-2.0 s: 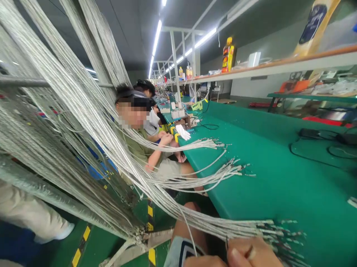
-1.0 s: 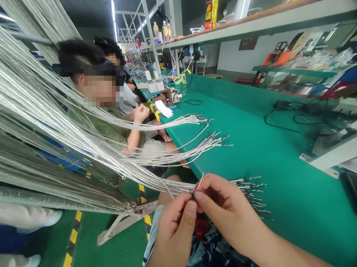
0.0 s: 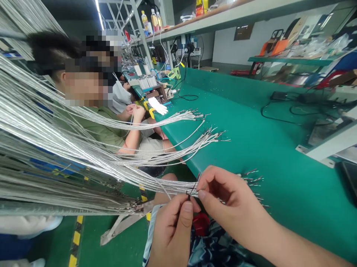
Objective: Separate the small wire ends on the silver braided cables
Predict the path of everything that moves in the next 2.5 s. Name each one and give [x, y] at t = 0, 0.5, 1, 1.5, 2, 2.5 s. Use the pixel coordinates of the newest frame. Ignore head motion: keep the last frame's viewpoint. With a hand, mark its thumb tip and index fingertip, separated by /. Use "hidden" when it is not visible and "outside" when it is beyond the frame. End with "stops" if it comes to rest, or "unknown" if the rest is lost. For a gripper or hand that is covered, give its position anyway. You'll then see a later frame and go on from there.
silver braided cable: [190, 197] [193, 204] [185, 202] [187, 198] [188, 200] [193, 205]
left hand: [194, 198]/[198, 212] [193, 207]/[201, 221] [183, 203]/[194, 224] [187, 200]/[197, 222] [187, 200]/[198, 221] [196, 208]/[207, 224]
right hand: [198, 191]/[199, 194] [198, 197]/[199, 212] [212, 166]/[212, 169] [193, 186]/[195, 191] [192, 187]/[197, 194] [195, 203]/[200, 203]

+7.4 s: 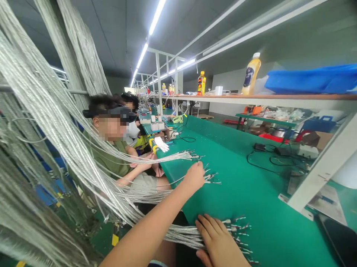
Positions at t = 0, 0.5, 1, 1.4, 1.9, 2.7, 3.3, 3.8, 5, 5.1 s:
silver braided cable: hidden hidden [228, 221] [211, 209] [168, 227] [173, 240] [175, 237] [181, 230] [188, 235] [186, 235]
left hand: [209, 169]/[208, 163] [215, 221]/[217, 218] [231, 218]/[230, 218] [211, 210]/[215, 217] [168, 228]/[168, 257] [171, 243]/outside [168, 248]/[177, 251] [181, 238]/[187, 243] [189, 239]/[196, 242] [188, 242]/[196, 246]
right hand: [199, 251]/[194, 224] [241, 198]/[239, 200] [242, 198]/[238, 200] [235, 207]/[229, 208] [174, 228]/[171, 234] [170, 230]/[176, 239] [180, 232]/[177, 239] [177, 218]/[186, 229] [188, 209]/[193, 217] [187, 209]/[194, 219]

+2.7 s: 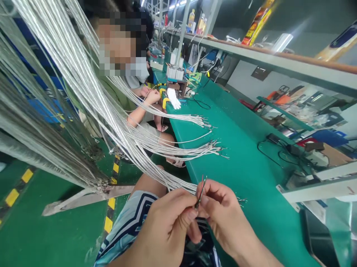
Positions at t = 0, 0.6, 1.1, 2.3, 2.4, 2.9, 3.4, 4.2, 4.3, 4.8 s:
silver braided cable: [197, 204] [195, 199] [207, 197] [211, 203] [214, 206] [215, 206] [209, 206] [209, 215] [206, 212] [208, 202]
left hand: [194, 206]/[202, 233] [186, 206]/[197, 213] [203, 203]/[211, 211] [213, 207]/[219, 212] [212, 211]/[219, 216] [212, 212]/[221, 219] [206, 211]/[208, 237] [206, 216]/[212, 238] [205, 213]/[211, 233] [211, 208]/[213, 211]
right hand: [196, 194]/[200, 205] [202, 197]/[201, 204] [206, 186]/[214, 199] [225, 182]/[227, 191] [226, 183]/[228, 194] [226, 188]/[226, 196] [219, 208]/[216, 214] [239, 205]/[237, 210] [240, 199]/[238, 202] [220, 203]/[216, 208]

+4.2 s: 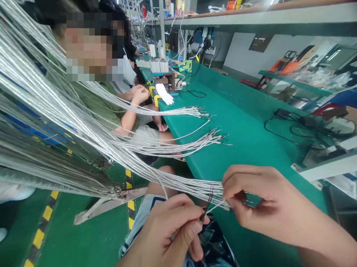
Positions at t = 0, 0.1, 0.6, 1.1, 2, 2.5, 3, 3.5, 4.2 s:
silver braided cable: [202, 217] [201, 212] [199, 202] [203, 206] [214, 218] [202, 208] [205, 205] [201, 207] [201, 205]
left hand: [199, 218]/[209, 242] [198, 215]/[208, 235] [204, 208]/[208, 211] [208, 211]/[210, 228] [217, 224]/[219, 257] [208, 203]/[210, 227] [210, 202]/[210, 226] [205, 204]/[208, 229] [209, 205]/[207, 210]
right hand: [239, 200]/[233, 207] [240, 192]/[235, 197] [210, 203]/[207, 210] [212, 200]/[217, 211] [247, 211]/[246, 221] [246, 174]/[250, 173] [207, 193]/[212, 199] [205, 183]/[212, 193] [203, 199]/[205, 194]

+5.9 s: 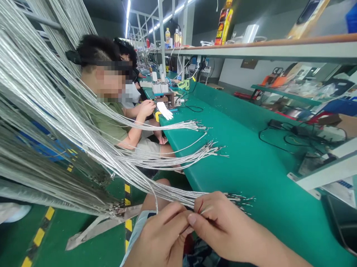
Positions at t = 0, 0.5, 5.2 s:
silver braided cable: [191, 216] [196, 210] hidden
left hand: [188, 219]/[196, 233] [199, 214]/[200, 229] unknown
right hand: [189, 215]/[210, 232] [194, 193]/[210, 224] [230, 167]/[224, 166]

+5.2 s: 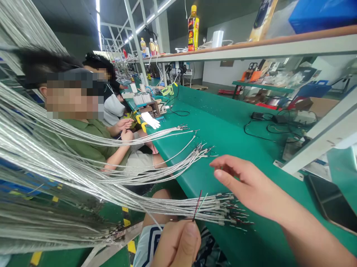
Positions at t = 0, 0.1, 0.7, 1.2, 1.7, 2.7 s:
right hand: [211, 174]/[208, 172] [205, 190]/[203, 180] [216, 242]/[203, 206] [230, 204]/[221, 190] [240, 177]/[233, 180] [231, 204]/[223, 201]

